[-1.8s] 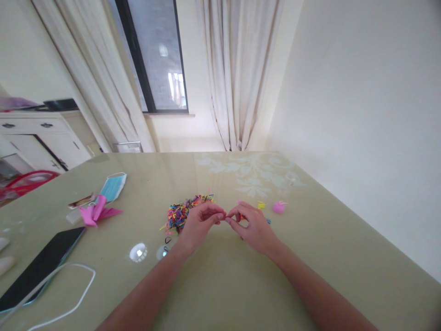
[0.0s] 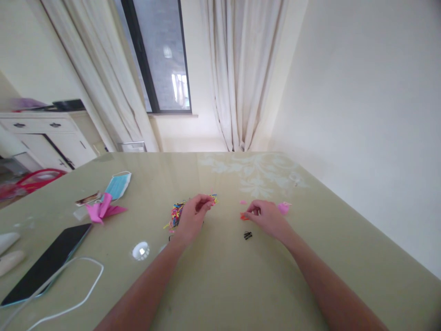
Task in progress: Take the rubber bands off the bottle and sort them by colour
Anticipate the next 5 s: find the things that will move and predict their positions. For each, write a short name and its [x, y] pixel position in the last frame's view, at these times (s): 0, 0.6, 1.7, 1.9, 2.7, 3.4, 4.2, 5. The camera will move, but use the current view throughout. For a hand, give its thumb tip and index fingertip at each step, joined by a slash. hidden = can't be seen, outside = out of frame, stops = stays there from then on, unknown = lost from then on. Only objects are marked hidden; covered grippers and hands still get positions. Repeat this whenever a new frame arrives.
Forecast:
pink rubber band: [212, 201] [230, 216] [247, 201] [243, 202] hidden hidden hidden hidden
pink rubber band: hidden hidden hidden hidden [228, 214] [229, 215] [250, 195] hidden
left hand: [212, 203]/[213, 202] [228, 215]/[229, 214] [204, 210]/[208, 211] [205, 206]/[208, 206] [227, 215]/[226, 215] [228, 215]/[229, 215] [205, 211]/[207, 214] [206, 204]/[211, 205]
right hand: [246, 213]/[247, 217] [228, 214]/[230, 217] [249, 197]/[247, 200] [246, 199]/[243, 202] [230, 213]/[229, 214] [231, 214]/[229, 215] [253, 195]/[251, 197] [239, 205]/[236, 207]

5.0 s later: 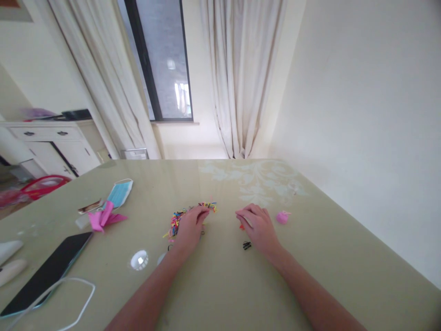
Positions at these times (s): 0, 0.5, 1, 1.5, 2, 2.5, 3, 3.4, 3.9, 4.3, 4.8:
blue rubber band: hidden hidden [226, 223] [229, 226] [249, 206] [263, 210] [268, 227] [269, 230] hidden hidden hidden
pink rubber band: hidden hidden hidden hidden hidden hidden hidden hidden [212, 209] [225, 221] [230, 218]
left hand: [206, 212]/[211, 212] [207, 214]/[211, 211] [226, 226]/[223, 216] [228, 227]/[226, 217] [208, 221]/[210, 220] [208, 216]/[209, 217] [210, 217]/[209, 218] [210, 216]/[211, 218] [210, 210]/[212, 210] [225, 219]/[221, 218] [229, 223]/[228, 217]
right hand: [238, 213]/[235, 215] [232, 219]/[229, 220] [228, 224]/[226, 225] [230, 226]/[229, 225] [254, 206]/[253, 206] [264, 207]/[265, 211] [271, 224]/[272, 228] [273, 222]/[276, 228] [243, 211]/[243, 215] [226, 224]/[226, 219] [232, 217]/[231, 223]

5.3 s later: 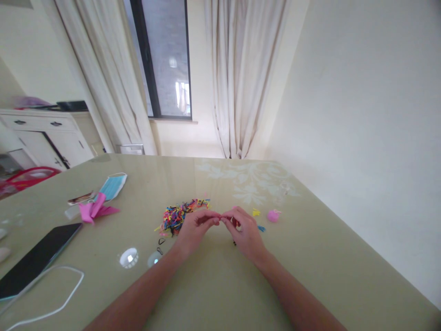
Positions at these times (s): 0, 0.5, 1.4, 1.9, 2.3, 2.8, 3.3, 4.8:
pink rubber band: [221, 217] [240, 200] [237, 205] [236, 197] [235, 205] hidden hidden hidden
left hand: [220, 219]/[221, 218] [202, 216]/[205, 206] [203, 210]/[203, 211] [205, 208]/[206, 209] [205, 205]/[206, 206] [208, 201]/[210, 202] [213, 203]/[215, 205] [209, 204]/[210, 203]
right hand: [223, 218]/[220, 219] [242, 201]/[240, 203] [240, 205]/[238, 206] [241, 198]/[237, 197] [237, 202]/[236, 205] [238, 202]/[237, 205] [238, 204]/[235, 205] [238, 207]/[236, 207]

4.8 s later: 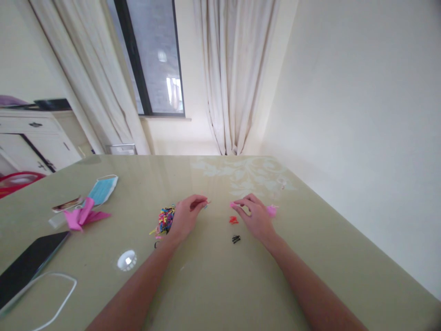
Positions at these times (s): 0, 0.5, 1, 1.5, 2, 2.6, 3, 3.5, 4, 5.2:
orange-red rubber band: [209, 201] [223, 210] [228, 208] [234, 217] hidden hidden hidden hidden hidden hidden
yellow rubber band: hidden hidden hidden hidden hidden [222, 214] [225, 215] [258, 204] [253, 206] [251, 206]
left hand: [206, 202]/[207, 201] [221, 210]/[222, 207] [206, 211]/[207, 207] [199, 206]/[200, 208] [202, 205]/[205, 202] [224, 216]/[221, 208] [225, 217]/[221, 211] [221, 213]/[218, 209] [220, 214]/[219, 211] [199, 209]/[201, 208]
right hand: [236, 204]/[234, 204] [226, 213]/[224, 213] [231, 207]/[229, 207] [238, 216]/[235, 217] [234, 213]/[233, 213] [224, 214]/[225, 217] [229, 216]/[230, 219] [258, 200]/[258, 203] [255, 204]/[254, 207] [255, 204]/[253, 208]

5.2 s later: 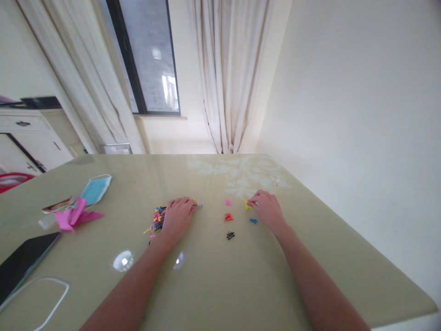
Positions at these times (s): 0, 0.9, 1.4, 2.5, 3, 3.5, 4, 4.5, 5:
blue rubber band: [200, 206] [200, 206] hidden [233, 202] [253, 217] [254, 220] hidden hidden hidden
blue rubber band: hidden hidden hidden hidden hidden hidden [223, 213] [238, 197] [246, 193]
left hand: [195, 207]/[197, 207] [194, 210]/[200, 211] [200, 206]/[201, 207] [204, 208]/[205, 204] [194, 207]/[196, 209] [202, 203]/[204, 203] [221, 212]/[221, 209] [197, 206]/[194, 198] [190, 206]/[190, 207]
right hand: [250, 201]/[248, 205] [243, 199]/[240, 202] [241, 199]/[238, 202] [234, 202]/[234, 204] [256, 215]/[255, 218] [260, 218]/[258, 221] [224, 215]/[223, 210] [240, 198]/[240, 199] [249, 196]/[249, 195]

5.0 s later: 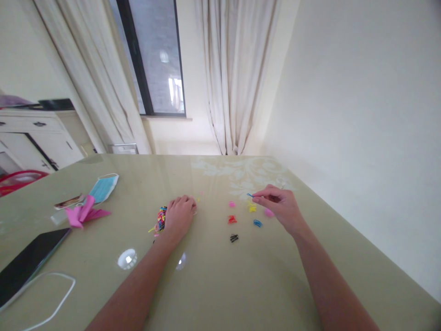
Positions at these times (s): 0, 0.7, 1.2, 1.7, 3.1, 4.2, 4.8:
blue rubber band: [250, 195] [258, 220] hidden hidden hidden hidden hidden
pink rubber band: hidden hidden [221, 209] [227, 209] [232, 205] hidden hidden
pink rubber band: hidden hidden hidden hidden hidden [224, 214] [249, 191]
left hand: [193, 207]/[194, 208] [196, 203]/[198, 204] [221, 208]/[220, 207] [223, 212]/[221, 207] [196, 203]/[197, 205] [224, 215]/[222, 213] [198, 211]/[201, 213]
right hand: [253, 198]/[253, 198] [258, 218]/[259, 222] [227, 209]/[226, 204] [229, 209]/[229, 210] [235, 206]/[231, 207] [224, 213]/[223, 214] [253, 192]/[252, 189]

